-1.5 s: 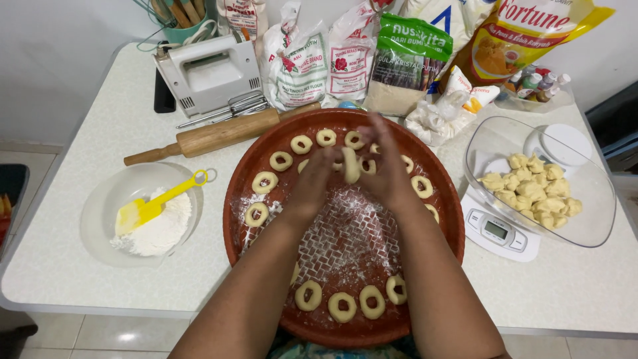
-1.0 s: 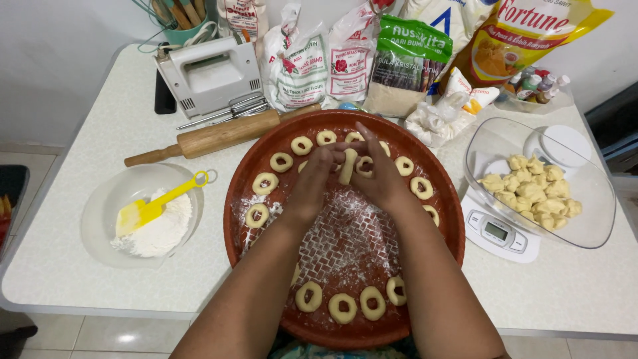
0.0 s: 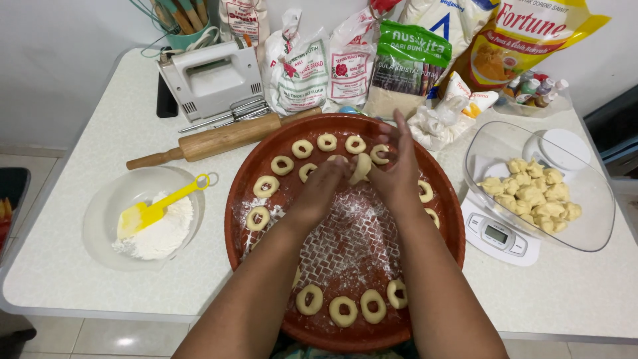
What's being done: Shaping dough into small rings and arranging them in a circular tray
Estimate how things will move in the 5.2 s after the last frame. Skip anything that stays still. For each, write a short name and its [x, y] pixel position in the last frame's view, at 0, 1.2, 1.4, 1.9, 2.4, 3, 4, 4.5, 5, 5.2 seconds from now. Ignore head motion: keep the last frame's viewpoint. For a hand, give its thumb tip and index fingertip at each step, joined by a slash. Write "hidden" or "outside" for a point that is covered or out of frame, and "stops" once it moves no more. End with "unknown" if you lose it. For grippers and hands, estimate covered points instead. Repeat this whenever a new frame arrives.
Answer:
pale dough ring: [360, 169] [348, 166] [352, 166] [352, 171] [351, 172] [351, 175] [348, 177] [348, 175] [345, 174] [352, 170]
left hand: [343, 162]/[355, 179] [341, 161]/[351, 164] [355, 175]/[357, 165] [349, 163]/[349, 156] [347, 171]/[344, 156] [353, 170]/[350, 159] [342, 161]/[350, 153] [341, 159]/[348, 156] [334, 158]/[343, 152] [346, 166]/[347, 153]
right hand: [357, 159]/[400, 114] [346, 175]/[344, 159] [355, 160]/[357, 154] [353, 161]/[352, 158] [351, 164]/[351, 163] [350, 160]/[349, 158] [342, 165]/[343, 161] [344, 165]/[343, 156] [341, 171]/[343, 161] [360, 154]/[361, 140]

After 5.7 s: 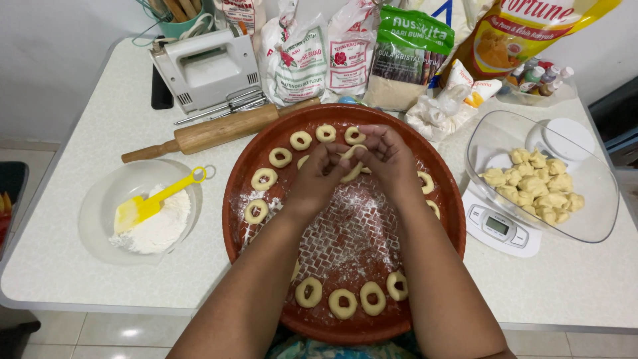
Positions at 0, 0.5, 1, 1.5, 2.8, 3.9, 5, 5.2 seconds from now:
pale dough ring: [352, 163] [349, 160] [354, 159] [346, 160] [349, 165] [349, 167] [396, 170] [391, 183]
left hand: [349, 160]/[350, 148] [347, 164]/[339, 143] [346, 163]/[333, 135] [340, 156]/[335, 133] [347, 157]/[344, 134] [331, 148]/[339, 142] [335, 152]/[327, 137] [333, 153]/[325, 136]
right hand: [353, 150]/[359, 127] [357, 152]/[358, 136] [358, 153]/[355, 135] [353, 150]/[351, 144] [340, 165]/[338, 152] [356, 160]/[351, 139] [399, 176]/[399, 164] [398, 198]/[389, 188]

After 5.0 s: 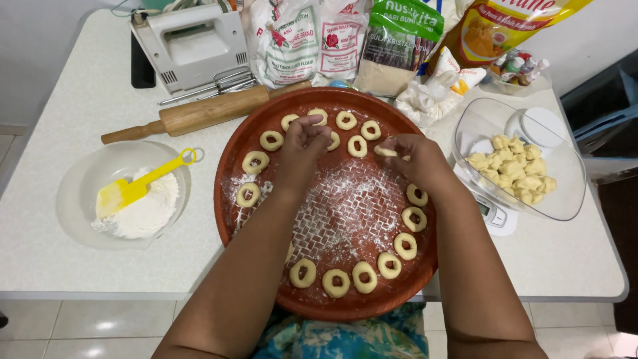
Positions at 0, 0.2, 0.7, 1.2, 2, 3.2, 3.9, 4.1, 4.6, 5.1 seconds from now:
pale dough ring: [388, 152] [382, 165] [381, 167] [383, 167] [383, 167] hidden hidden hidden hidden hidden
pale dough piece: hidden hidden hidden hidden [516, 117] [338, 138] [332, 136] [324, 134] [319, 136] [335, 140]
left hand: [328, 133]/[319, 118] [326, 134]/[317, 117] [328, 136]/[320, 119] [304, 124]/[317, 131] [279, 124]/[286, 119] [337, 140]/[332, 118] [331, 141]/[331, 131] [320, 133]/[315, 124] [316, 135]/[315, 128] [336, 139]/[334, 130]
right hand: [389, 159]/[388, 147] [387, 181]/[378, 171] [390, 178]/[383, 171] [518, 143]/[492, 122] [517, 119]/[530, 102] [339, 141]/[341, 123] [334, 141]/[335, 128] [332, 144]/[330, 134] [323, 150]/[325, 131] [343, 139]/[339, 118]

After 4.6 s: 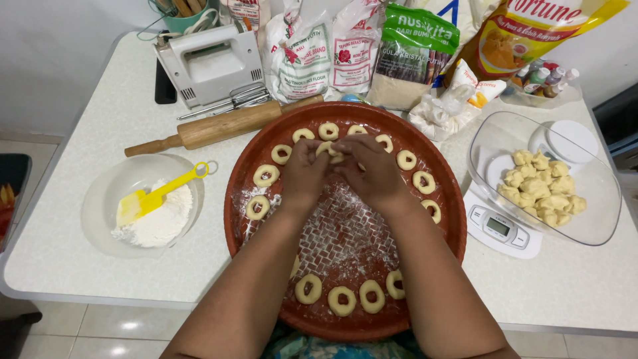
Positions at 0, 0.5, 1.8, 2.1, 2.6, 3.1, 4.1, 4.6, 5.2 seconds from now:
pale dough piece: [330, 152] [345, 155] [353, 151] [334, 149] [338, 152] [343, 154] [334, 151] [338, 151] [342, 153]
left hand: [327, 151]/[327, 143] [347, 155]/[346, 146] [346, 157]/[351, 139] [330, 153]/[332, 137] [338, 155]/[331, 141] [351, 156]/[350, 145] [331, 148]/[328, 135] [339, 158]/[333, 143] [343, 155]/[340, 146]
right hand: [333, 166]/[335, 147] [353, 155]/[350, 134] [354, 148]/[360, 130] [335, 162]/[335, 152] [346, 160]/[340, 144] [350, 153]/[346, 143] [336, 165]/[335, 150] [343, 156]/[337, 143] [352, 154]/[346, 139]

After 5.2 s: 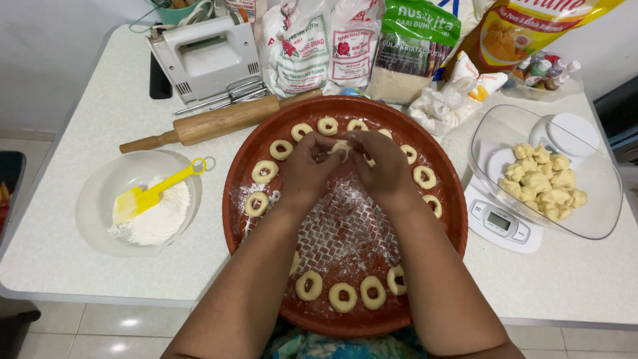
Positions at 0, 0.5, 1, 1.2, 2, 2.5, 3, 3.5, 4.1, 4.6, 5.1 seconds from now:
left hand: [343, 151]/[339, 142] [343, 153]/[342, 132] [330, 145]/[327, 129] [342, 148]/[347, 133] [351, 151]/[345, 137] [344, 143]/[347, 133] [347, 146]/[350, 132] [339, 141]/[346, 129] [347, 142]/[357, 133] [342, 138]/[354, 142] [340, 141]/[348, 138]
right hand: [351, 151]/[346, 135] [349, 148]/[351, 135] [337, 153]/[337, 145] [353, 149]/[351, 142] [347, 151]/[342, 143] [354, 149]/[352, 141] [355, 147]/[354, 140] [360, 138]/[356, 131] [353, 145]/[353, 142] [350, 151]/[353, 142] [347, 158]/[353, 149]

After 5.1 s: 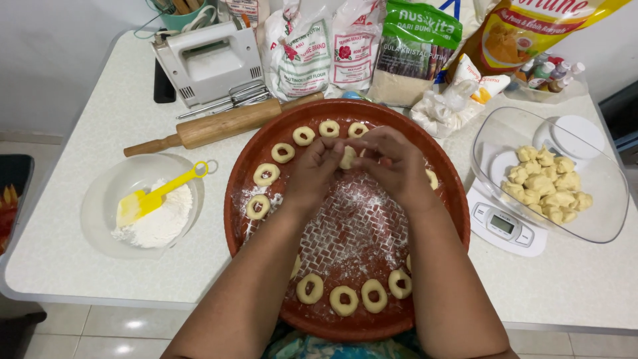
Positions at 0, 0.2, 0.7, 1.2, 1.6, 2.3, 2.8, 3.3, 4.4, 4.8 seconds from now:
pale dough piece: [347, 157] [349, 158] [351, 154] [348, 151] [350, 151] [354, 147] [351, 149] [349, 149] [360, 154] [356, 152]
left hand: [339, 144]/[348, 140] [338, 145]/[348, 147] [346, 146]/[359, 137] [344, 148]/[342, 137] [352, 147]/[352, 141] [355, 146]/[356, 142] [359, 151]/[357, 144] [346, 146]/[347, 147] [352, 153]/[363, 164] [343, 152]/[366, 160]
right hand: [346, 161]/[352, 151] [351, 153]/[353, 146] [346, 158]/[350, 139] [344, 154]/[348, 140] [356, 149]/[351, 134] [354, 148]/[356, 125] [352, 153]/[353, 136] [352, 151]/[353, 139] [359, 147]/[364, 117] [365, 144]/[372, 112]

